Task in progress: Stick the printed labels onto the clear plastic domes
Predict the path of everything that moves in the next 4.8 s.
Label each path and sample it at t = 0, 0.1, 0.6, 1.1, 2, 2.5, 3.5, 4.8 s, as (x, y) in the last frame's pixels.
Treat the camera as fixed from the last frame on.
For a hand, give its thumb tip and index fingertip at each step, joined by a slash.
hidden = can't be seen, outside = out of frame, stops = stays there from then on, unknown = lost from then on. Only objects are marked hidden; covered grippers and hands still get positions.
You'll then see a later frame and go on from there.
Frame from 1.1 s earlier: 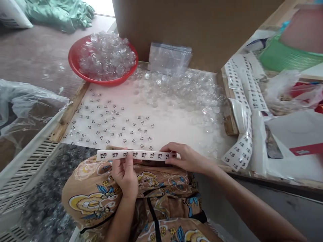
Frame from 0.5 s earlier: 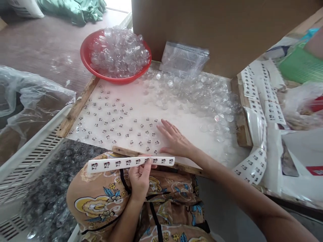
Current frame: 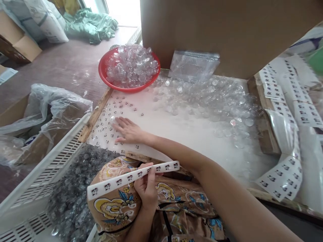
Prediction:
white printed label strip: (134, 177) (130, 178) (137, 174) (137, 175) (139, 164) (139, 159) (139, 159) (131, 159)
left hand: (152, 169)/(153, 165) (148, 169)/(149, 165) (152, 168)/(154, 165) (153, 168)/(154, 165) (156, 160)/(155, 157) (153, 154)/(152, 151) (153, 155)/(152, 151) (143, 153)/(140, 149)
right hand: (115, 142)/(112, 125) (109, 141)/(105, 126) (129, 118)/(128, 109) (145, 111)/(143, 103) (168, 130)/(163, 128) (158, 128)/(154, 130) (149, 120)/(147, 119) (170, 141)/(169, 143)

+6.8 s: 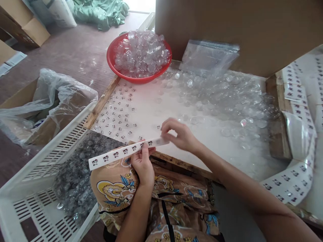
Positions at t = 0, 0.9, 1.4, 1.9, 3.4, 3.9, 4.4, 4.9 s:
white printed label strip: (130, 150) (132, 149) (132, 149) (131, 148) (135, 148) (135, 147) (139, 145) (140, 144)
right hand: (162, 131)/(164, 134) (157, 114)/(156, 111) (153, 130)/(151, 126) (154, 140)/(152, 143) (161, 96)/(157, 93) (162, 107)/(161, 108) (155, 142)/(151, 142) (161, 118)/(162, 120)

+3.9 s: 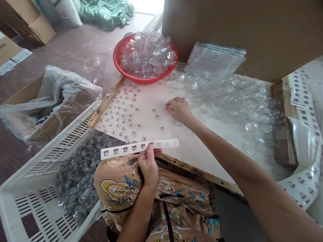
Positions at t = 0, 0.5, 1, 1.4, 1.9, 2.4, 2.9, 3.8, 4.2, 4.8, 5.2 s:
white printed label strip: (140, 147) (143, 145) (144, 144) stops
clear plastic dome: hidden hidden hidden (170, 112) (171, 112) (165, 111) (151, 118) stops
right hand: (167, 108)/(166, 109) (160, 143)/(156, 143) (167, 119)/(167, 121) (172, 111)/(171, 112) (173, 111)/(170, 111) (169, 114)/(165, 111) (161, 114)/(158, 111) (179, 113)/(177, 110) (180, 124)/(175, 121) (179, 127)/(180, 122) (189, 116)/(187, 113)

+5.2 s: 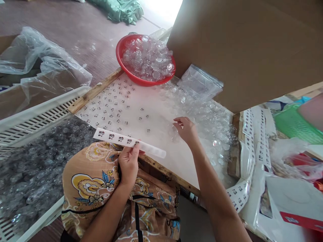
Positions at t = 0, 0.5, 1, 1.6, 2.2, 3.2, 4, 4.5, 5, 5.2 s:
white printed label strip: (132, 142) (132, 142) (131, 142) (131, 142) (132, 142) (135, 144) (143, 146) stops
clear plastic dome: hidden hidden hidden hidden hidden hidden hidden (164, 119) (160, 117) (155, 115)
right hand: (174, 124)/(172, 122) (176, 131)/(172, 128) (181, 130)/(178, 129) (175, 126)/(173, 124) (173, 123)/(171, 120) (154, 149)/(151, 144) (154, 141)/(154, 143) (164, 117)/(166, 117) (161, 118)/(160, 118) (157, 116)/(155, 114)

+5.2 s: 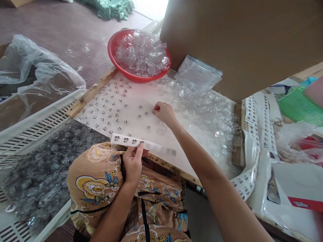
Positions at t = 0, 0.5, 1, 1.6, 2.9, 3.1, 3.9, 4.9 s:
clear plastic dome: hidden hidden hidden (164, 123) (153, 122) stops
left hand: (142, 144)/(143, 141) (140, 144)/(141, 138) (139, 144)/(143, 140) (140, 144)/(143, 139) (148, 146)/(146, 142) stops
right hand: (156, 112)/(155, 110) (147, 144)/(145, 144) (160, 129)/(162, 131) (165, 123)/(165, 124) (162, 128)/(164, 129) (167, 129)/(169, 130) (154, 128)/(152, 127) (170, 115)/(171, 117)

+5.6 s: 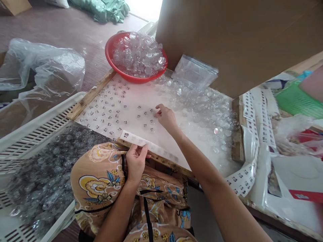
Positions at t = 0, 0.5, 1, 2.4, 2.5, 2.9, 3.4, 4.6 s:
white printed label strip: (150, 146) (148, 145) (147, 146) (150, 146) (150, 146) (150, 146) (145, 146) (144, 143)
left hand: (148, 145)/(146, 142) (148, 145)/(146, 147) (148, 148)/(145, 149) (149, 146)/(147, 145) (149, 146)/(147, 144) (149, 146)/(147, 145) (147, 146)/(146, 143) (163, 161)/(159, 147)
right hand: (158, 115)/(155, 111) (130, 134)/(129, 133) (128, 134)/(128, 136) (169, 115)/(168, 113) (169, 115)/(168, 112) (151, 123)/(150, 118) (154, 147)/(153, 146) (164, 154)/(162, 156)

